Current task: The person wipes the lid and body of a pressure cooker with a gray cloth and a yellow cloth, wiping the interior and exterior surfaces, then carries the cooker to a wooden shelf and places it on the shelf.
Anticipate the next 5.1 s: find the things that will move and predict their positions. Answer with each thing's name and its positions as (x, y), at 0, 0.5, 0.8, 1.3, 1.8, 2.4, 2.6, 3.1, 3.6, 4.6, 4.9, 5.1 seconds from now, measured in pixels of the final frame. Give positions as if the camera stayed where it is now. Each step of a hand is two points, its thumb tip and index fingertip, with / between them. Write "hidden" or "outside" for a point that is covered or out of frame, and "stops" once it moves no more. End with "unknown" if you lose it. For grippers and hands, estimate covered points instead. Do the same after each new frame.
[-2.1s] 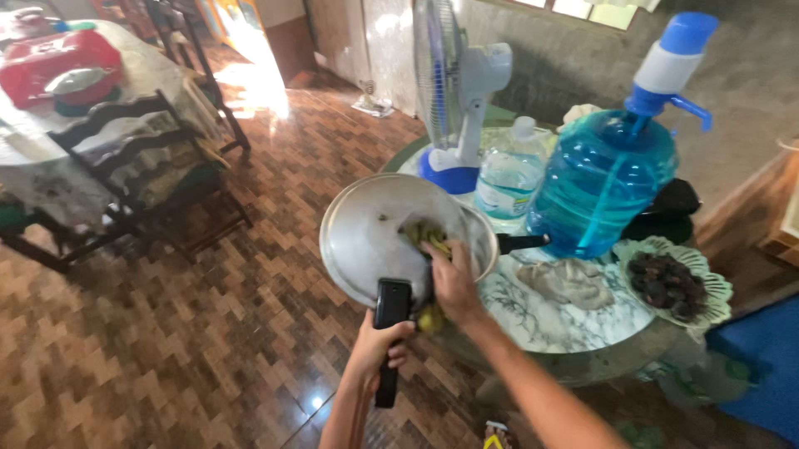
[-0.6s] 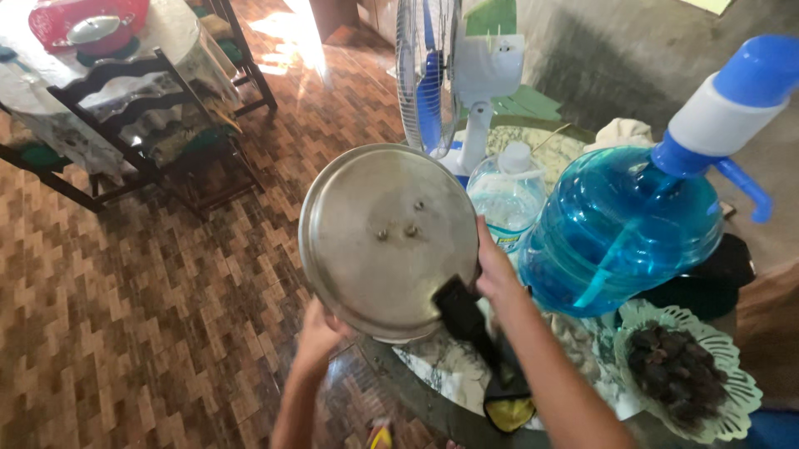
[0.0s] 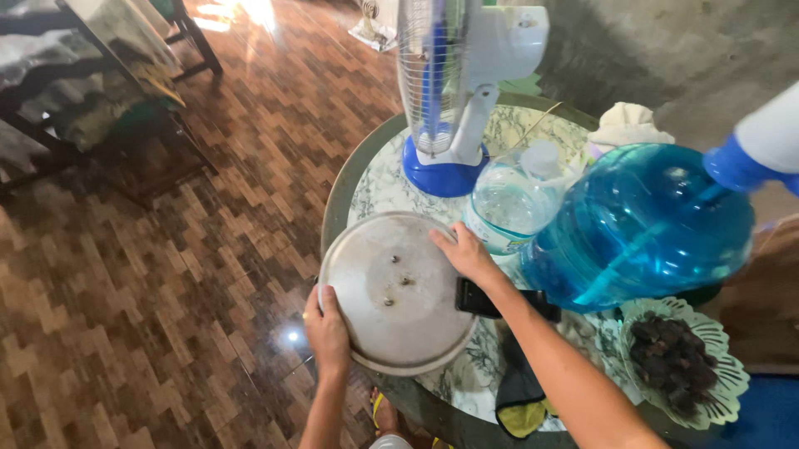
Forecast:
metal pressure cooker lid with black handle: (398, 291) (404, 286) (406, 286) (404, 287) (395, 292) (384, 296) (390, 325) (313, 358) (192, 286) (183, 64) (181, 4) outside
metal pressure cooker pot: (399, 306) (399, 306) (399, 306) (399, 306) (397, 302) (384, 309) (391, 340) (320, 374) (200, 312) (192, 96) (187, 33) (188, 9)
left hand: (328, 289)/(330, 283) (335, 287)/(305, 287) (338, 282)/(312, 287) (335, 283)/(307, 288) (320, 289)/(307, 292) (306, 286)/(319, 281) (302, 317)/(320, 310) (193, 372)/(208, 375) (56, 317)/(83, 312) (70, 36)/(89, 51) outside/(96, 2) outside
right hand: (436, 237)/(453, 233) (433, 232)/(450, 227) (436, 232)/(452, 232) (433, 233)/(451, 232) (496, 296)/(499, 324) (502, 291)/(486, 288) (512, 316)/(499, 313) (447, 314)/(426, 315) (326, 228)/(316, 233) (295, 40)/(292, 45) outside outside

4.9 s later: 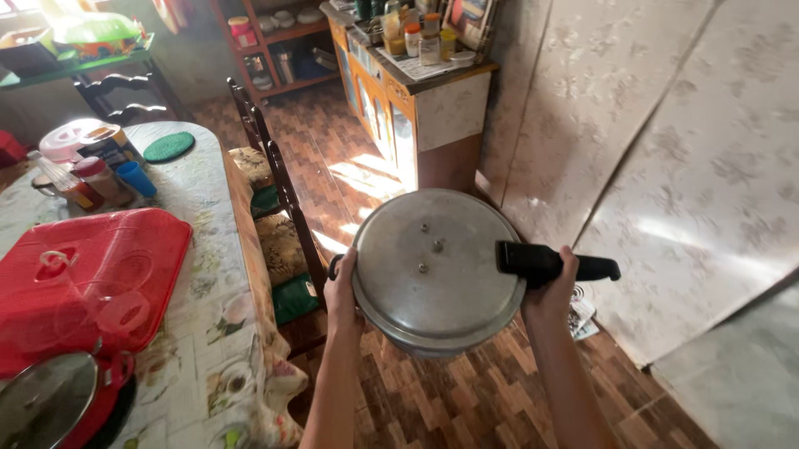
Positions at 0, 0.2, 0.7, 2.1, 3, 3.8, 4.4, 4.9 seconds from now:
metal pressure cooker lid with black handle: (437, 266) (438, 237) (417, 149) (325, 78) (328, 33) (352, 39) (361, 42) (360, 45)
metal pressure cooker pot: (436, 294) (439, 264) (421, 167) (326, 88) (327, 42) (351, 49) (359, 52) (357, 52)
left hand: (349, 257)/(359, 269) (357, 221)/(365, 234) (348, 140)/(352, 151) (286, 72)/(290, 82) (298, 24)/(302, 31) (329, 30)/(331, 38) (338, 36)/(339, 42) (333, 43)/(336, 45)
right hand: (568, 253)/(550, 254) (560, 211)/(541, 212) (513, 112)/(497, 120) (372, 60)/(367, 66) (368, 21)/(362, 25) (387, 31)/(384, 35) (392, 34)/(390, 37) (385, 29)/(384, 34)

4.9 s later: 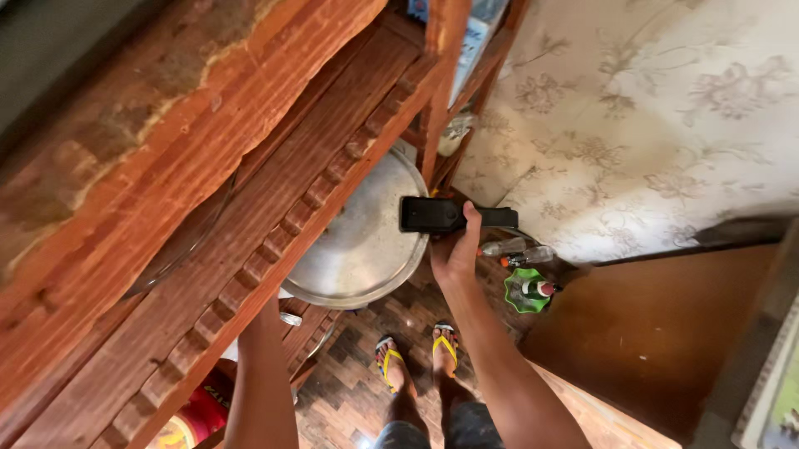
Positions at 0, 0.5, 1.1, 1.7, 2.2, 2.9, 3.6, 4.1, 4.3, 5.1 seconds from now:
metal pressure cooker lid with black handle: (358, 231) (391, 237) (374, 237) (340, 203) (340, 192) (354, 195) (370, 212) (384, 228) (379, 148) (379, 148)
metal pressure cooker pot: (358, 253) (389, 259) (380, 260) (357, 243) (359, 240) (368, 235) (377, 236) (384, 244) (384, 187) (384, 187)
left hand: (251, 239)/(256, 228) (248, 222)/(255, 210) (236, 219)/(244, 204) (241, 200)/(249, 185) (231, 159)/(245, 146) (229, 171)/(228, 150) (233, 181)/(226, 168) (362, 237)/(322, 232) (417, 253)/(364, 235) (423, 276)/(362, 256)
right hand: (472, 205)/(453, 204) (471, 200)/(450, 195) (478, 187)/(461, 185) (477, 170)/(460, 169) (481, 168)/(464, 165) (473, 172)/(459, 164) (476, 166)/(460, 158) (480, 168)/(460, 164) (468, 189)/(449, 190) (409, 256)/(444, 200)

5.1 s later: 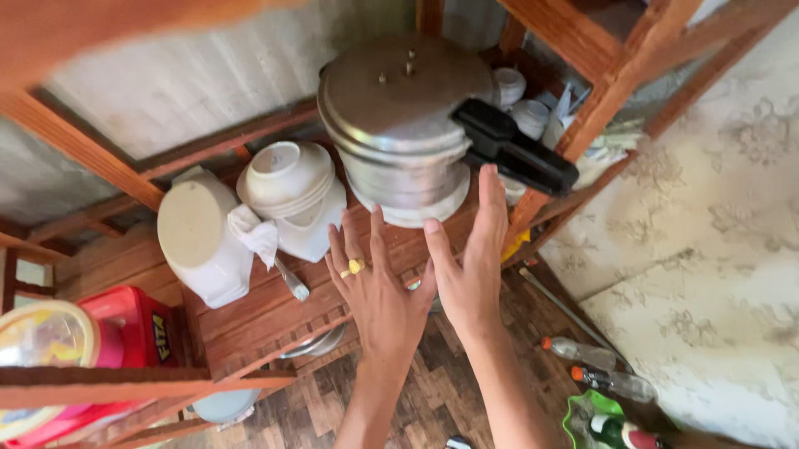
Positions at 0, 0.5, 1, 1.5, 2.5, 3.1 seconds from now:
left hand: (437, 258)/(376, 208) (429, 265)/(363, 209) (448, 246)/(382, 192) (474, 162)/(395, 127) (434, 148)/(362, 105) (457, 197)/(408, 152)
right hand: (429, 222)/(492, 170) (427, 234)/(485, 183) (507, 205)/(546, 176) (539, 134)/(582, 110) (446, 147)/(481, 93) (485, 179)/(509, 142)

